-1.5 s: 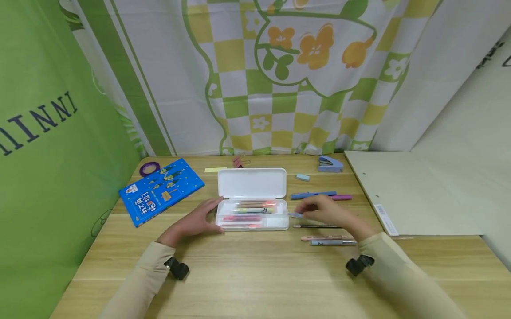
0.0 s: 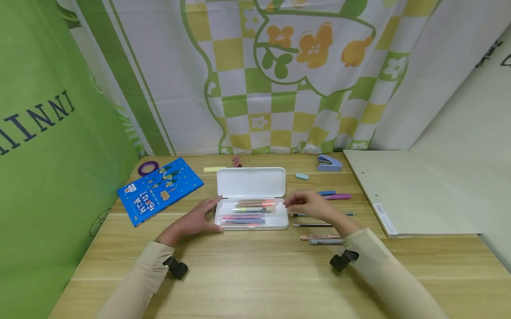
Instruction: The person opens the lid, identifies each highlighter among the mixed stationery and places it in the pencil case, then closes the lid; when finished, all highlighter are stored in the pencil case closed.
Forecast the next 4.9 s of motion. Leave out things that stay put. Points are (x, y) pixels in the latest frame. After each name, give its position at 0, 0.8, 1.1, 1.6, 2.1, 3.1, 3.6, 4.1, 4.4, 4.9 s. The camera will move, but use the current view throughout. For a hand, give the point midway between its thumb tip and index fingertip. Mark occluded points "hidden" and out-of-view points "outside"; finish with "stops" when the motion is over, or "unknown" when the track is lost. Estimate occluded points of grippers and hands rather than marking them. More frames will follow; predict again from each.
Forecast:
peach highlighter: (322, 237) (320, 236) (320, 237) (297, 225) (237, 218) (235, 218) (253, 202) stops
right hand: (290, 207) (325, 233) (325, 233) (302, 223) (244, 218) (242, 217) (257, 200) (254, 204) (263, 196) (309, 207)

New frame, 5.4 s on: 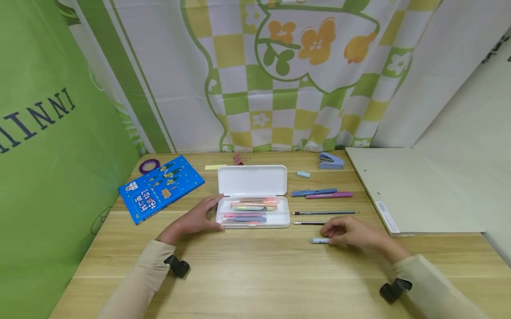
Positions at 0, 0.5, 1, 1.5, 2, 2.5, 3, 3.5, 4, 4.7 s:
pale blue-gray highlighter: (331, 240) (324, 237) (257, 218) (242, 220) (244, 220) (244, 220) (244, 220) (244, 220) (244, 220) hidden
right hand: (327, 236) (319, 233) (259, 217) (241, 218) (246, 213) (286, 192) (294, 176) (288, 175) (286, 189) (282, 209)

